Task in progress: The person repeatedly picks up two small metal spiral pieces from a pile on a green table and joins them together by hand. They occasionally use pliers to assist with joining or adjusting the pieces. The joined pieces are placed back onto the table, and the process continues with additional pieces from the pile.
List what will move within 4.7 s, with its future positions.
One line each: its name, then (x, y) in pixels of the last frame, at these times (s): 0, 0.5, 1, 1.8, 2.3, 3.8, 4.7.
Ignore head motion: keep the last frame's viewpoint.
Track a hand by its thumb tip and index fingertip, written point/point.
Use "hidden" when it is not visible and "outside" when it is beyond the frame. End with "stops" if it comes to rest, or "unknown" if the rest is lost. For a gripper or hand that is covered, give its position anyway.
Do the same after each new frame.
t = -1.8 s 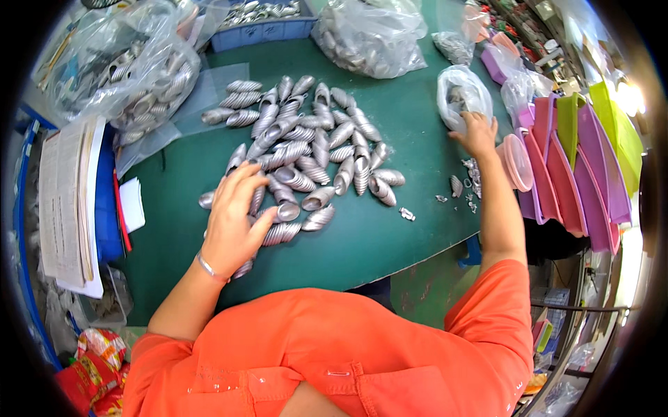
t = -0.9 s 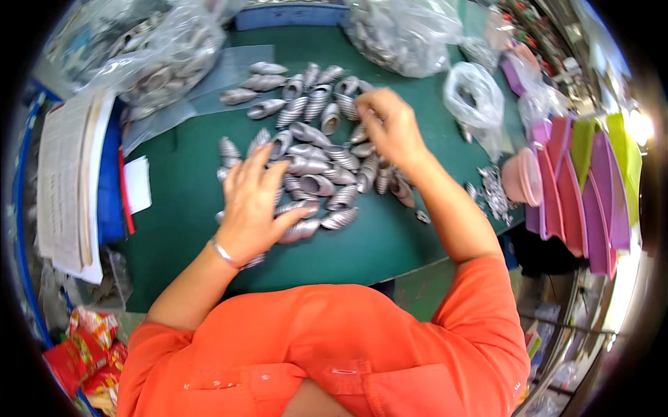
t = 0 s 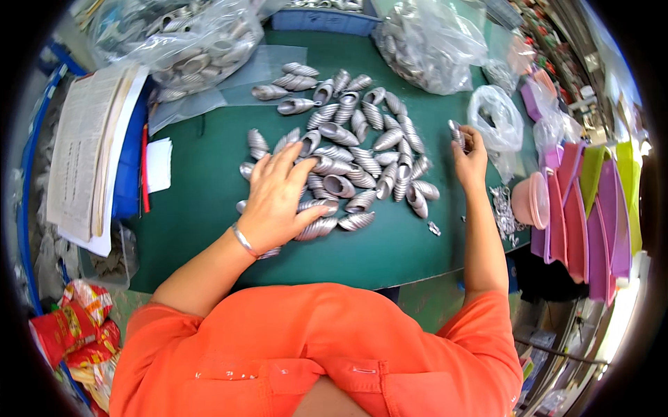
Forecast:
silver spiral metal piece: (456, 133) (298, 169) (316, 198) (318, 233) (324, 229) (294, 139) (259, 142)
silver spiral metal piece: hidden hidden hidden hidden hidden (335, 180) (323, 202)
left hand: (321, 208)/(311, 158) (309, 184)/(295, 151) (329, 205)/(308, 203) (341, 237)/(309, 230) (324, 207)/(303, 218) (291, 131)/(290, 122) (324, 183)/(301, 192)
right hand: (450, 147)/(460, 129) (316, 195)/(318, 151) (302, 234)/(311, 185) (321, 262)/(323, 257) (303, 239)/(309, 235) (335, 173)/(344, 151) (310, 219)/(321, 201)

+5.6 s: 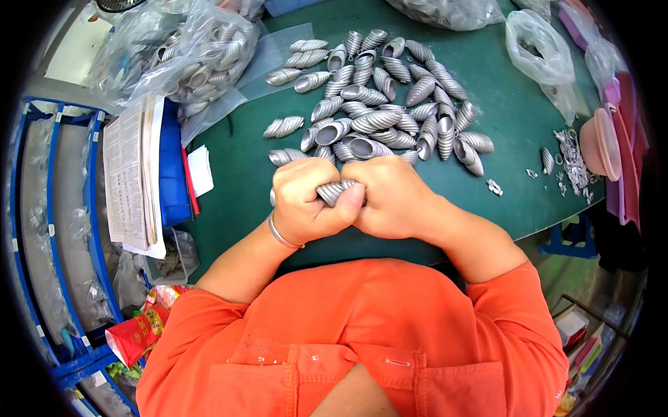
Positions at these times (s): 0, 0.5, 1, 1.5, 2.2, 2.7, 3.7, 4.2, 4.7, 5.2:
silver spiral metal piece: (336, 192) (338, 160) (335, 159) hidden hidden hidden hidden hidden hidden hidden
silver spiral metal piece: (468, 156) (461, 149) (442, 131) (354, 153) (346, 160) (358, 202) (389, 166) (412, 111) (379, 112) hidden
silver spiral metal piece: hidden hidden hidden hidden hidden hidden (348, 185) (347, 184) (317, 156) (301, 140)
left hand: (365, 190)/(330, 190) (323, 155)/(313, 141) (316, 160)/(312, 158) (360, 165)/(353, 134) (347, 161)/(345, 161) (369, 202)/(346, 198) (347, 233)/(337, 193) (331, 194)/(327, 176) (309, 172)/(299, 143) (310, 153)/(297, 126)
right hand: (342, 204)/(351, 192) (443, 153)/(460, 135) (452, 140)/(447, 124) (378, 164)/(364, 110) (353, 181)/(353, 150) (357, 231)/(366, 211) (362, 196)/(359, 174) (388, 138)/(393, 118) (395, 124)/(396, 107) (379, 152)/(374, 124)

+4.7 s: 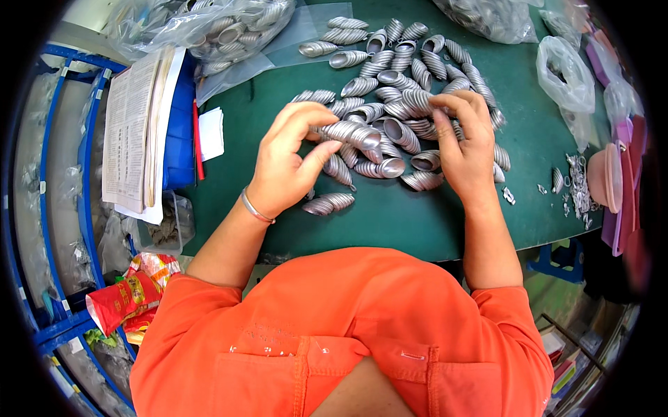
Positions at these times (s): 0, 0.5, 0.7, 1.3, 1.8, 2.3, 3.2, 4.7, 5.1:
silver spiral metal piece: (350, 133) (339, 113) (357, 126) (370, 158) (388, 197) (390, 199) (400, 190) hidden hidden
silver spiral metal piece: (401, 133) (401, 128) (429, 116) hidden hidden hidden hidden hidden hidden
left hand: (337, 148)/(334, 116) (345, 128)/(338, 98) (350, 142)/(346, 106) (383, 154)/(359, 154) (405, 200)/(382, 185) (395, 184)/(375, 187) (404, 159)/(387, 172) (370, 206)/(378, 136) (382, 106)/(376, 75)
right hand: (432, 117)/(436, 100) (410, 141)/(412, 112) (414, 135)/(433, 102) (370, 184)/(376, 151) (380, 220)/(381, 212) (368, 220)/(373, 216) (369, 209)/(378, 208) (409, 233)/(415, 160) (384, 121)/(410, 60)

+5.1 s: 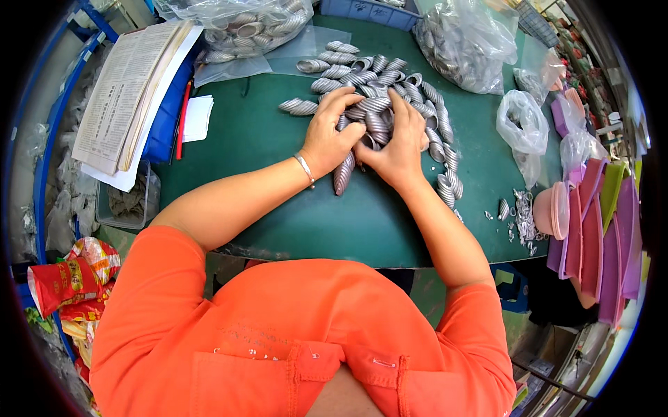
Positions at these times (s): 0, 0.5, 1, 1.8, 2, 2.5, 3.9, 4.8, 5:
left hand: (360, 126)/(360, 99) (331, 83)/(351, 75) (354, 141)/(364, 116) (297, 213)/(298, 181) (276, 226)/(273, 207) (280, 216)/(276, 203) (369, 186)/(349, 182) (331, 119)/(333, 119) (338, 185)/(341, 137)
right hand: (357, 140)/(392, 92) (347, 98)/(347, 81) (397, 148)/(392, 120) (411, 163)/(407, 152) (344, 188)/(336, 168) (410, 146)/(418, 122) (344, 225)/(343, 230) (394, 150)/(398, 146) (421, 181)/(436, 169)

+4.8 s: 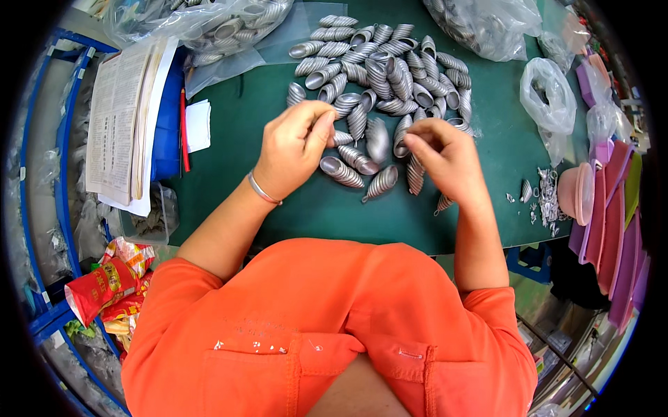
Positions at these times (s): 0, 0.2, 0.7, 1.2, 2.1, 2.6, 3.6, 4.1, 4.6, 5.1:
silver spiral metal piece: (340, 138) (336, 140) (340, 113) (355, 151) hidden hidden hidden hidden hidden hidden
silver spiral metal piece: (446, 202) (446, 202) (492, 156) (423, 144) hidden hidden hidden hidden hidden hidden
left hand: (331, 116)/(334, 115) (347, 181)/(346, 131) (340, 126)/(326, 101) (333, 165)/(343, 130) (352, 184)/(339, 104) (360, 178)/(333, 94) (244, 82)/(226, 74) (249, 86)/(238, 92) (216, 77)/(209, 90) (198, 87)/(197, 123)
right hand: (405, 141)/(409, 133) (436, 169)/(453, 154) (481, 155)/(508, 159) (392, 193)/(394, 171) (357, 162)/(347, 133) (372, 113)/(367, 77) (384, 182)/(386, 139) (385, 147)/(387, 121) (397, 155)/(395, 143) (371, 150)/(360, 137)

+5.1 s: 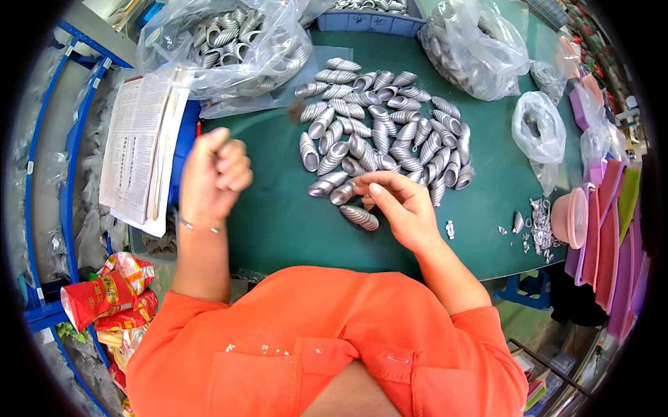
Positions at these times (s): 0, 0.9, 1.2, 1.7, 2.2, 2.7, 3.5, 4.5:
green-handled pliers: (295, 111) (424, 169) (376, 191) (471, 191) (445, 181) (398, 166) (405, 145) (430, 124)
silver spiral metal piece: hidden hidden hidden (375, 109) (366, 95) (355, 129) (367, 120) (389, 172)
left hand: (218, 124)/(216, 157) (381, 193)/(377, 173) (374, 184)/(387, 168) (370, 109)/(374, 101) (362, 103)/(357, 89) (356, 140)/(345, 126) (361, 131)/(355, 109) (385, 189)/(384, 163)
right hand: (371, 190)/(361, 178) (448, 167)/(401, 155) (397, 196)/(371, 188) (432, 220)/(451, 186) (427, 217)/(440, 182) (406, 192)/(411, 166) (425, 173)/(424, 141) (392, 184)/(420, 124)

